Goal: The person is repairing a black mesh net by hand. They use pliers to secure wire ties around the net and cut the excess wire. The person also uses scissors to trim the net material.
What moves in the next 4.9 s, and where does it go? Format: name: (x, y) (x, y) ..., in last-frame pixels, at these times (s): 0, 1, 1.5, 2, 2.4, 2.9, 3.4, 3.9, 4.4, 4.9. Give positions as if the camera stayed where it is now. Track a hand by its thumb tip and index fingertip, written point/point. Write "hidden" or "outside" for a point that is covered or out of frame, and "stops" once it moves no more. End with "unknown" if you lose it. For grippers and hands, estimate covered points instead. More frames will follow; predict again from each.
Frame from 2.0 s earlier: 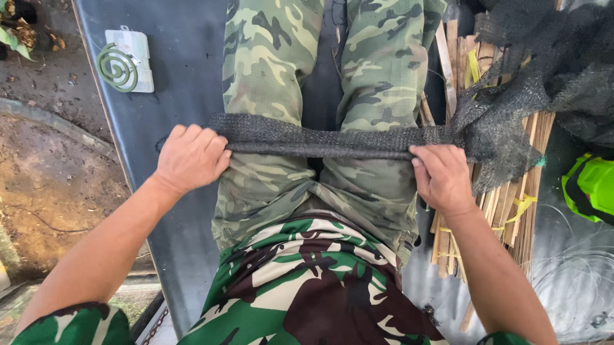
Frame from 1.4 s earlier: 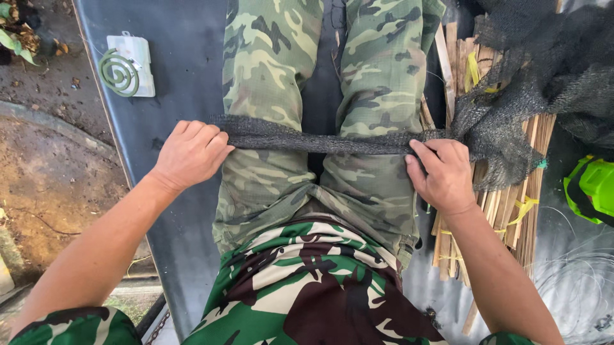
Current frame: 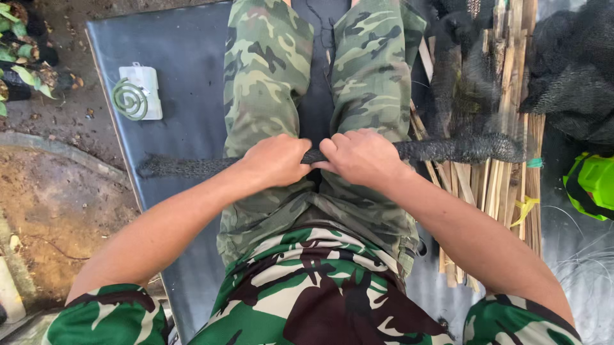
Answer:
rolled black mesh net: (315, 156) (320, 160) (312, 170) (298, 160) (294, 169) (333, 168) (346, 172) (351, 176) (356, 174) (349, 170)
left hand: (305, 168)/(299, 154) (320, 173)/(309, 168) (314, 184)/(308, 180) (274, 177)/(270, 168) (252, 188)/(258, 166) (320, 177)/(327, 186) (351, 184)/(337, 178) (354, 180)/(333, 196) (350, 173)/(339, 184) (353, 177)/(334, 177)
right hand: (317, 169)/(337, 153) (327, 167)/(346, 154) (321, 174)/(342, 161) (433, 135)/(433, 130) (475, 137)/(471, 130) (359, 197)/(348, 164) (411, 115)/(386, 150) (426, 114)/(401, 150) (422, 110)/(397, 146) (418, 111)/(394, 144)

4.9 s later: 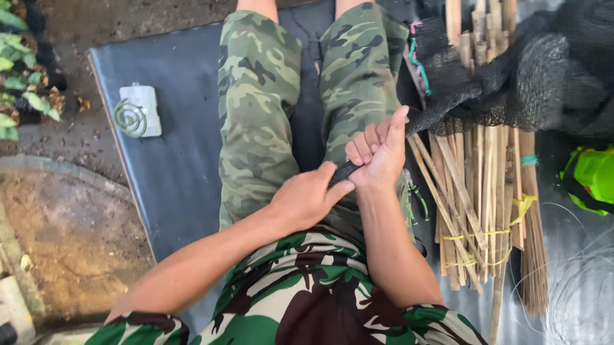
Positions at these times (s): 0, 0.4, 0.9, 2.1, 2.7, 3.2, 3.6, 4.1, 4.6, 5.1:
rolled black mesh net: (343, 172) (343, 169) (345, 173) (336, 141) (330, 145) (332, 148) (311, 181) (322, 155) (345, 137) (335, 151)
short thin wire tie: hidden hidden hidden hidden hidden (406, 239) (348, 246) (338, 222) (325, 147) (330, 149)
left hand: (346, 179)/(330, 180) (343, 172)/(330, 185) (340, 184)/(327, 185) (328, 153)/(328, 167) (322, 158)/(326, 168) (323, 163)/(329, 153) (300, 193)/(301, 190) (306, 167)/(306, 168) (318, 150)/(320, 154) (318, 149)/(324, 156)
right hand: (407, 111)/(385, 145) (403, 110)/(385, 145) (401, 113)/(378, 148) (421, 130)/(422, 131) (426, 114)/(431, 116) (413, 189)/(409, 175) (342, 197)/(338, 178) (342, 159)/(337, 156) (339, 138)/(332, 138) (345, 139)/(337, 140)

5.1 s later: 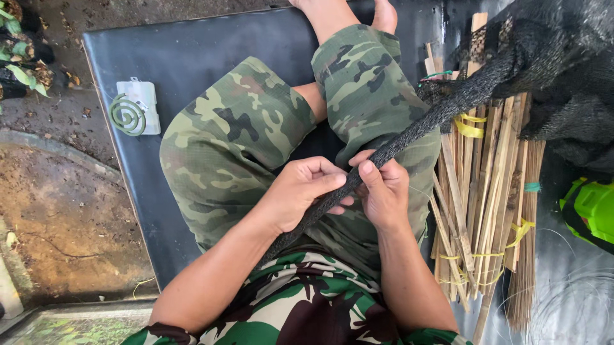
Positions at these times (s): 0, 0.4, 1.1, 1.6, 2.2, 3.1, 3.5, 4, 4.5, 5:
rolled black mesh net: (355, 176) (358, 169) (358, 177) (347, 160) (350, 153) (350, 145) (350, 146) (350, 149) (347, 154) (345, 148)
short thin wire tie: (349, 173) hidden hidden hidden (342, 165) (341, 156) (343, 158) (365, 219) (361, 223) (364, 197)
left hand: (338, 174)/(343, 181) (346, 182)/(345, 193) (340, 187)/(342, 153) (334, 170)/(344, 154) (337, 166)/(344, 140) (335, 161)/(338, 137) (336, 159)/(332, 151) (341, 162)/(337, 157) (342, 166)/(335, 166) (337, 159)/(330, 169)
right hand: (366, 165)/(357, 163) (362, 163)/(356, 154) (353, 184)/(343, 175) (343, 175)/(339, 173) (347, 162)/(341, 153) (344, 161)/(348, 163) (346, 162)/(349, 166) (349, 169)/(351, 164) (346, 169)/(348, 173) (426, 168)/(412, 166)

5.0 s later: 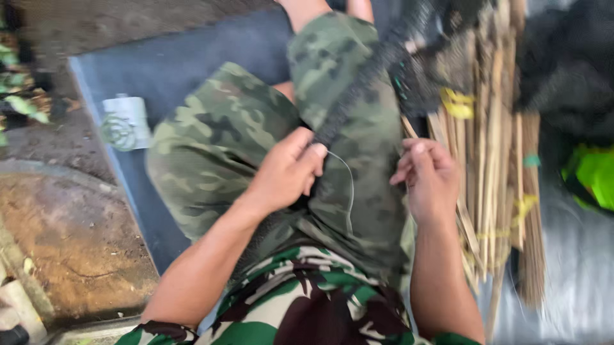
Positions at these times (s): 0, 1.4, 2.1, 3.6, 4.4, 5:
rolled black mesh net: (326, 134) (386, 143) (411, 151) (411, 154) (402, 155) (394, 144)
green and black pliers: hidden (392, 232) (405, 198) (407, 199) (392, 211) (416, 222)
short thin wire tie: (350, 182) (416, 184) (424, 178) (423, 181) hidden hidden
left hand: (319, 146)/(314, 157) (385, 156)/(379, 163) (409, 165)/(401, 173) (409, 166)/(400, 174) (400, 166)/(389, 176) (391, 160)/(378, 170)
right hand: (414, 146)/(401, 146) (383, 247)/(362, 213) (396, 202)/(412, 188) (395, 197)/(406, 191) (387, 213)/(393, 211) (412, 230)/(403, 236)

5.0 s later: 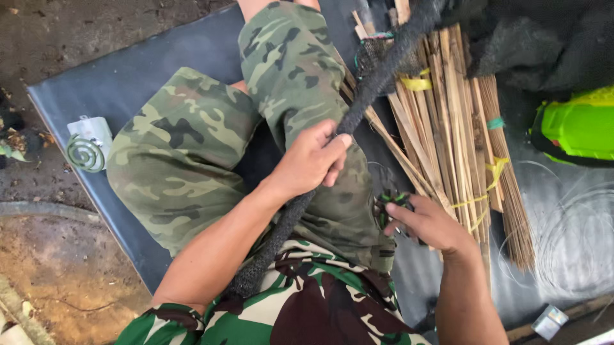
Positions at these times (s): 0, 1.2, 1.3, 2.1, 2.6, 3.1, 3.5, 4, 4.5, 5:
rolled black mesh net: (348, 125) (314, 152) (315, 152) (315, 147) (324, 160) (321, 157) (321, 156) (322, 149) stops
green and black pliers: (391, 201) (341, 202) (341, 200) (347, 189) (361, 188) (359, 182) (357, 187) (354, 186) (355, 174) (362, 180)
left hand: (347, 140)/(338, 152) (315, 166)/(304, 156) (316, 167)/(304, 158) (312, 161)/(312, 168) (315, 173)/(311, 183) (314, 171)/(308, 177) (316, 168)/(309, 173) (317, 165)/(314, 172) stops
right hand: (387, 209)/(382, 218) (336, 209)/(332, 226) (335, 209)/(333, 229) (339, 208)/(353, 199) (359, 211)/(371, 184) (372, 204)/(376, 177) (349, 204)/(378, 193) (353, 206)/(367, 184) (367, 189)/(365, 164) (363, 200)/(385, 176)

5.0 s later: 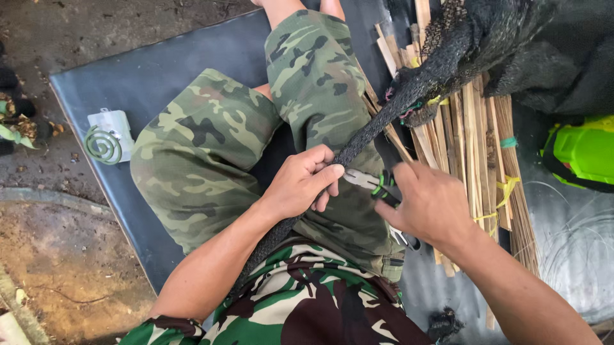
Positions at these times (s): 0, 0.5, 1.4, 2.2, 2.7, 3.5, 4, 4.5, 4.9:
rolled black mesh net: (345, 155) (343, 152) (344, 154) (335, 145) (332, 147) (326, 144) (338, 151) stops
green and black pliers: (379, 186) (375, 183) (379, 179) (391, 188) (344, 203) (354, 198) (338, 200) (338, 194) (339, 195)
short thin wire tie: (344, 172) (344, 172) (344, 171) (334, 163) (335, 162) (327, 160) (339, 166) (338, 168) (330, 164)
left hand: (338, 169)/(333, 176) (336, 167)/(331, 174) (339, 165)/(338, 174) (325, 156)/(327, 165) (323, 159)/(332, 165) (317, 156)/(327, 163) (327, 162)/(343, 161) (328, 167)/(337, 165) (316, 167)/(333, 161)
right hand: (379, 206)/(402, 184) (379, 205)/(384, 184) (397, 191)/(397, 182) (382, 209)/(378, 201) (341, 218)/(332, 209) (333, 214)/(347, 203) (327, 218)/(324, 189) (320, 205)/(339, 184) (325, 207)/(351, 181)

